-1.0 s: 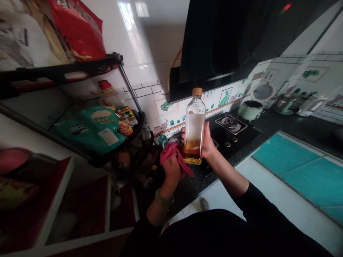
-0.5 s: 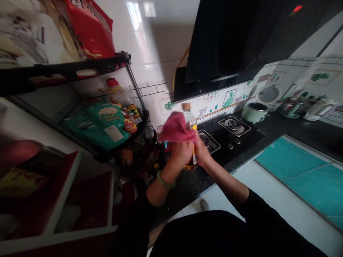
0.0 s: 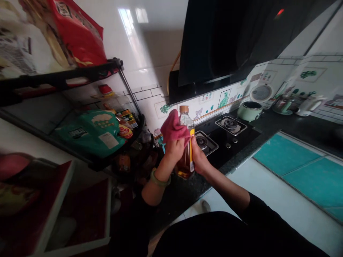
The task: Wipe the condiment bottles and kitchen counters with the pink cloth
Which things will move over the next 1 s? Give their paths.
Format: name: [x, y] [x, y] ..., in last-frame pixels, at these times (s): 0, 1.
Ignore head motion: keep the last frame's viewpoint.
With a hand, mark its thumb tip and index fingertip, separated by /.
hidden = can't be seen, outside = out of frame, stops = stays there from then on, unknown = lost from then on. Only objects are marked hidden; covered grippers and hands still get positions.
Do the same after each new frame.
right hand: [194, 134]/[181, 132] [188, 141]/[187, 125]

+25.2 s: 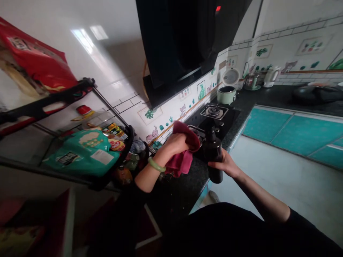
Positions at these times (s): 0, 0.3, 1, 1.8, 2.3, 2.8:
pink cloth: [183, 146] [195, 135] [189, 139] [191, 132] [192, 135] [193, 138]
dark bottle with black cap: [214, 156] [221, 149] [205, 142] [203, 155] [198, 145] [198, 148]
left hand: [189, 141]/[187, 139] [196, 132]/[198, 131] [184, 137]/[184, 139] [184, 123]/[185, 122] unknown
right hand: [207, 164]/[207, 151] [216, 156]/[212, 144] [200, 149]/[198, 140] [189, 158]/[186, 146] [192, 154]/[189, 141] [189, 156]/[183, 135]

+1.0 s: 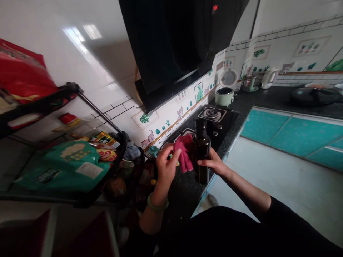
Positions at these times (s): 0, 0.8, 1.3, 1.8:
dark bottle with black cap: [202, 153] [200, 168] [195, 157] [194, 161]
left hand: [180, 148]/[180, 150] [178, 135]/[179, 133] unknown
right hand: [196, 162]/[195, 150] [184, 172]/[182, 157] [188, 168]/[185, 151] [185, 171]/[178, 146]

